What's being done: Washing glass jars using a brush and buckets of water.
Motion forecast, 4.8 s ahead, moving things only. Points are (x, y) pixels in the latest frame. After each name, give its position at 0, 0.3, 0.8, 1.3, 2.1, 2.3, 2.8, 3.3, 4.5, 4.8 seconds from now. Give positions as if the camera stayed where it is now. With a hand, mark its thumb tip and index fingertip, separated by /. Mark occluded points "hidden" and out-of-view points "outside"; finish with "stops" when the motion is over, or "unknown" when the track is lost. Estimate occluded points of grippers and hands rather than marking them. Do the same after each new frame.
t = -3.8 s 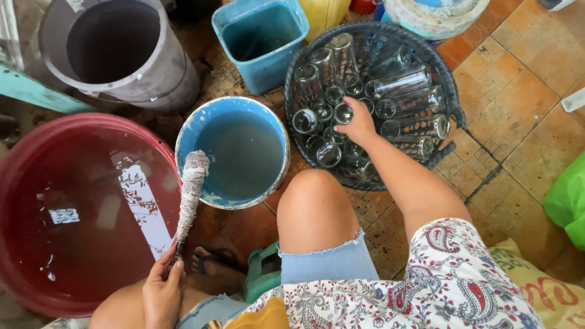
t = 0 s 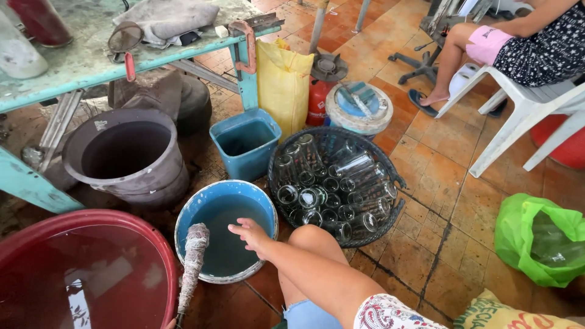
cloth-wrapped bottle brush: hidden hidden hidden (178, 272) outside outside outside outside outside outside
right hand: (227, 225)/(239, 221) (226, 227)/(238, 222) (226, 227)/(239, 222) (233, 219)/(239, 215) (240, 211)/(244, 207) (237, 217)/(242, 213) (224, 223)/(229, 219) (221, 225)/(225, 222) (218, 234)/(219, 230) (219, 233)/(220, 228)

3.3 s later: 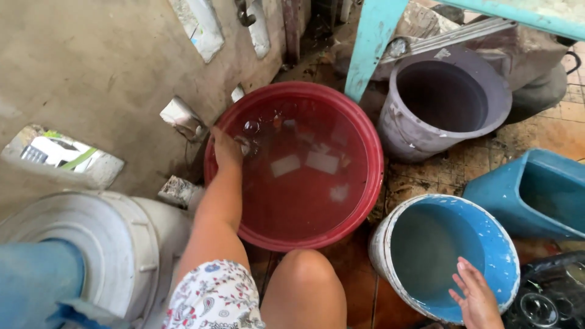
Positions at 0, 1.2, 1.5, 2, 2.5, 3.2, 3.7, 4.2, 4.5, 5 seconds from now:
cloth-wrapped bottle brush: (241, 146) (272, 195) (276, 204) (315, 210) (318, 184) (282, 182) (345, 206) (418, 234) (447, 238) (425, 254)
clear glass jar: hidden (285, 202) (295, 204) (342, 203) (356, 176) (344, 177) (500, 268) (506, 269) (512, 269) (503, 267)
left hand: (238, 150)/(231, 144) (256, 183)/(255, 189) (262, 203)/(257, 207) (285, 220)/(282, 221) (285, 196)/(282, 193) (265, 219)/(267, 215) unknown
right hand: (462, 262)/(460, 258) (451, 267)/(447, 257) (452, 267)/(449, 257) (447, 269)/(446, 255) (369, 161)/(372, 162) (335, 189)/(346, 154) (502, 268)/(551, 244) (531, 292)/(516, 287) (509, 286)/(507, 263) (543, 266)/(497, 257)

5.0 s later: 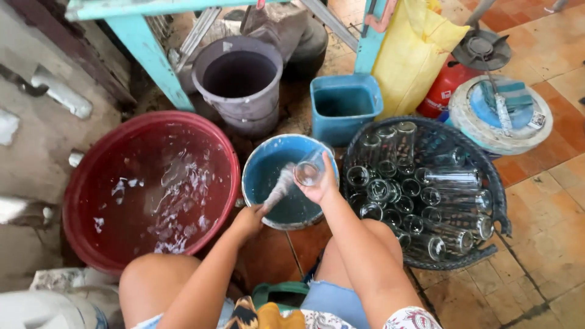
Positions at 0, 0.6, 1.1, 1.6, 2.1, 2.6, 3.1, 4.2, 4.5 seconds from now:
cloth-wrapped bottle brush: (276, 194) (276, 196) (278, 190) (288, 194) (272, 192) (276, 193) (282, 202) (274, 195) (272, 173)
left hand: (266, 212)/(266, 209) (249, 226)/(259, 204) (254, 220)/(263, 197) (258, 221)/(268, 200) (264, 199)/(264, 201) (246, 229)/(258, 207) (252, 233)/(267, 214) (246, 228)/(259, 205) (249, 209)/(261, 189)
right hand: (325, 152)/(308, 164) (324, 158)/(304, 165) (323, 156)/(304, 165) (322, 158)/(304, 166) (314, 157)/(306, 162) (329, 153)/(314, 161) (325, 156)/(316, 166) (324, 152)/(312, 158) (315, 155)/(302, 155)

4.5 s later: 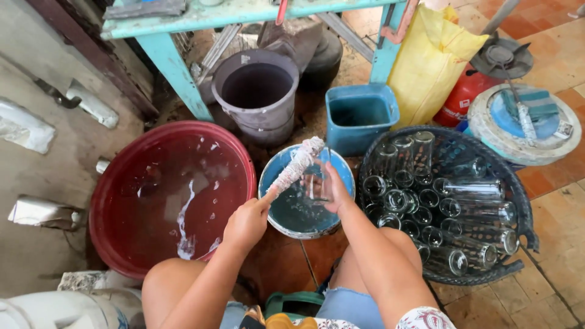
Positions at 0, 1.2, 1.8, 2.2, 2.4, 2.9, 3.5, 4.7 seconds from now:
cloth-wrapped bottle brush: (288, 175) (287, 179) (294, 183) (278, 164) (278, 184) (286, 187) (297, 190) (300, 183)
clear glass jar: (317, 175) (320, 172) (325, 168) (316, 171) (326, 162) (331, 159) (324, 173) (323, 164)
left hand: (265, 210)/(277, 191) (261, 216)/(273, 194) (266, 218)/(277, 199) (259, 203)/(268, 186) (269, 197)/(271, 195) (266, 218)/(272, 201) (266, 222)/(286, 200) (271, 219)/(283, 198)
right hand: (330, 159)/(316, 159) (335, 158)/(320, 156) (336, 159)/(322, 159) (329, 164)/(315, 166) (340, 159)/(323, 149) (344, 154)/(335, 156) (340, 157)/(329, 157) (333, 161)/(317, 164)

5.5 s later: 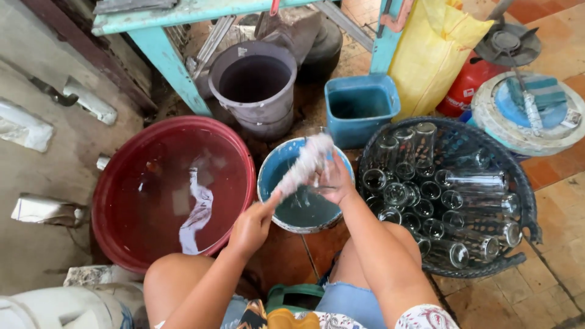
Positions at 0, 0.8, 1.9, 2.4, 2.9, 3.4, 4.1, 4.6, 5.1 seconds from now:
cloth-wrapped bottle brush: (295, 175) (289, 196) (292, 177) (295, 182) (304, 186) (293, 177) (297, 185) (289, 188) (289, 180)
clear glass jar: (321, 160) (339, 149) (337, 152) (340, 151) (339, 151) (323, 158) (332, 153) (324, 158) (321, 161)
left hand: (270, 214)/(279, 195) (277, 209)/(282, 204) (275, 214)/(283, 191) (279, 213)/(286, 190) (278, 226)/(287, 200) (268, 219)/(279, 193) (271, 226)/(281, 204) (268, 224)/(280, 203) (271, 219)/(280, 198)
right hand: (336, 148)/(315, 159) (352, 144)/(337, 143) (334, 151)/(340, 151) (349, 149)/(339, 143) (349, 146)/(332, 145) (332, 150)/(321, 144) (344, 148)/(329, 150) (340, 147)/(320, 151) (334, 153)/(321, 151)

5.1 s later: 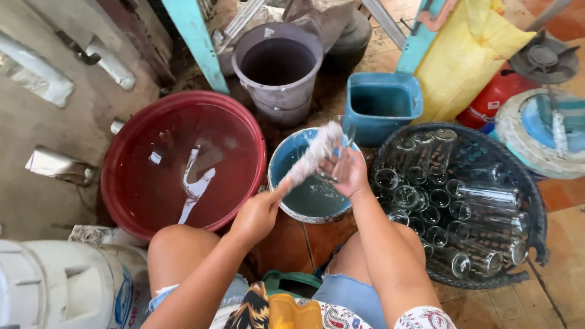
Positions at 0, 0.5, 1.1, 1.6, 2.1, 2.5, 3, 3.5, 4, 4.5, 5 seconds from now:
cloth-wrapped bottle brush: (303, 167) (300, 156) (310, 180) (312, 182) (311, 176) (282, 168) (286, 170) (272, 129) (300, 153) (306, 176) (309, 166)
clear glass jar: (336, 154) (336, 154) (343, 153) (353, 148) (347, 154) (341, 157) (338, 162) (334, 150) (338, 155) (338, 164) (336, 158)
left hand: (279, 203)/(291, 184) (276, 194)/(287, 173) (277, 210)/(297, 193) (278, 217)/(292, 196) (282, 212)/(292, 191) (267, 183)/(280, 174) (267, 182)/(273, 174) (249, 129)/(260, 124) (280, 157)/(272, 160) (277, 196)/(284, 198) (279, 184)/(287, 181)
right hand: (351, 147)/(337, 143) (353, 146)/(337, 136) (356, 143)/(341, 140) (364, 142)/(343, 140) (364, 145)/(337, 143) (350, 146)/(338, 153) (323, 176)/(347, 152) (328, 174)/(348, 142) (322, 171)/(345, 135) (372, 137)/(353, 139) (369, 135)/(352, 132)

